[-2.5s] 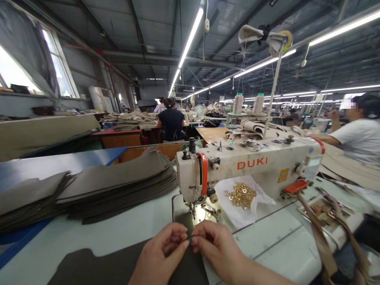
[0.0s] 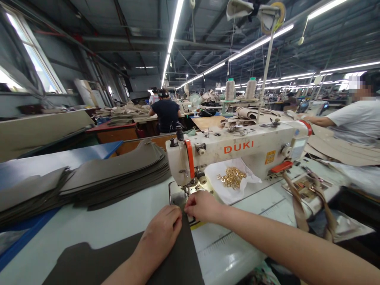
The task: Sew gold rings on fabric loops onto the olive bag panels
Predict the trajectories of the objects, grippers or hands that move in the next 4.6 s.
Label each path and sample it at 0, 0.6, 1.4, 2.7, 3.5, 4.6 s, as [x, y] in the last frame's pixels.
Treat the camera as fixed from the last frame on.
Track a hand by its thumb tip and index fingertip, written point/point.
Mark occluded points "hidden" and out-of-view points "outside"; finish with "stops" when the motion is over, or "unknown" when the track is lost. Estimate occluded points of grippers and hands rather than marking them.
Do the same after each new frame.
olive fabric bag panel: [122, 261] [122, 261] [123, 256] [125, 257] [141, 226] [138, 233]
gold ring on fabric loop: [182, 211] [183, 213] [184, 216] [183, 216] [188, 197] [187, 199]
left hand: [178, 217]/[182, 223] [177, 217]/[182, 223] [178, 216]/[183, 223] [179, 217]/[185, 223] [184, 198]/[189, 202] [183, 202]/[188, 199]
right hand: [188, 211]/[186, 216] [190, 218]/[190, 222] [188, 237]/[191, 234] [187, 232]/[188, 231] [191, 212]/[192, 212] [190, 217]/[188, 216]

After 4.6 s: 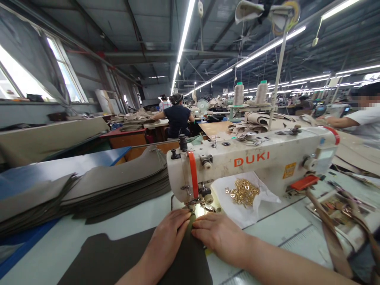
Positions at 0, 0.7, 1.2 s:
olive fabric bag panel: [134, 258] [139, 246] [139, 243]

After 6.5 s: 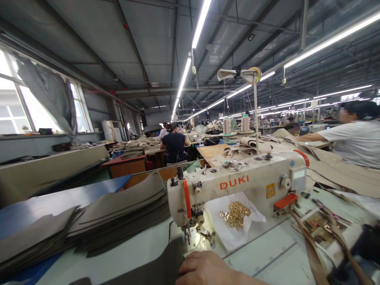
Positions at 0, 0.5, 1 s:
olive fabric bag panel: [148, 274] [146, 277] [126, 282]
right hand: outside outside [187, 263]/[185, 260]

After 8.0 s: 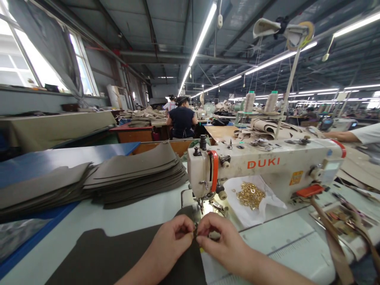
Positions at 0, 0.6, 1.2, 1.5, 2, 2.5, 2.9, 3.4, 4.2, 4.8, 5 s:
olive fabric bag panel: [128, 255] [128, 255] [128, 255] [128, 255] [128, 255] [128, 255] [128, 255] [128, 255] [128, 255] [143, 260] [144, 254]
left hand: [192, 238]/[192, 238] [195, 236]/[193, 231] [191, 235]/[192, 237] [195, 232]/[200, 236] [193, 233]/[198, 235] [186, 248]/[191, 229] [189, 240]/[194, 232] [193, 230]/[196, 241] stops
right hand: [200, 241]/[199, 238] [203, 232]/[204, 235] [200, 232]/[199, 236] [201, 231]/[200, 238] [204, 234]/[200, 238] [203, 233]/[200, 234] [198, 233]/[200, 235] [201, 226]/[200, 231] [209, 235]/[206, 238] [204, 257]/[206, 251] [203, 254]/[202, 256]

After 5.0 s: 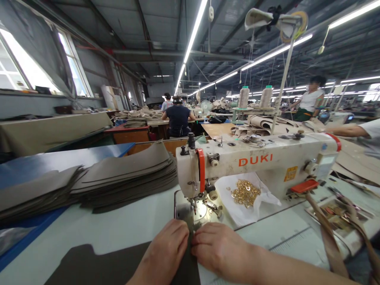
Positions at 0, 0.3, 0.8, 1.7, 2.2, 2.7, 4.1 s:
olive fabric bag panel: [122, 265] [123, 262] [127, 256] [123, 265] [123, 266] [139, 240] [136, 245]
gold ring on fabric loop: [191, 234] [190, 232] [192, 230] [191, 229] [190, 230] [196, 212] [196, 211]
left hand: [184, 233]/[190, 242] [182, 232]/[189, 240] [184, 231]/[191, 240] [185, 234]/[192, 241] [185, 233]/[192, 242] [191, 213]/[196, 221] [189, 211]/[196, 214]
right hand: [193, 258]/[193, 259] [194, 258]/[194, 260] [192, 256]/[194, 258] [194, 252]/[196, 253] [194, 254]/[196, 252] [198, 232]/[201, 230] [198, 229]/[200, 229]

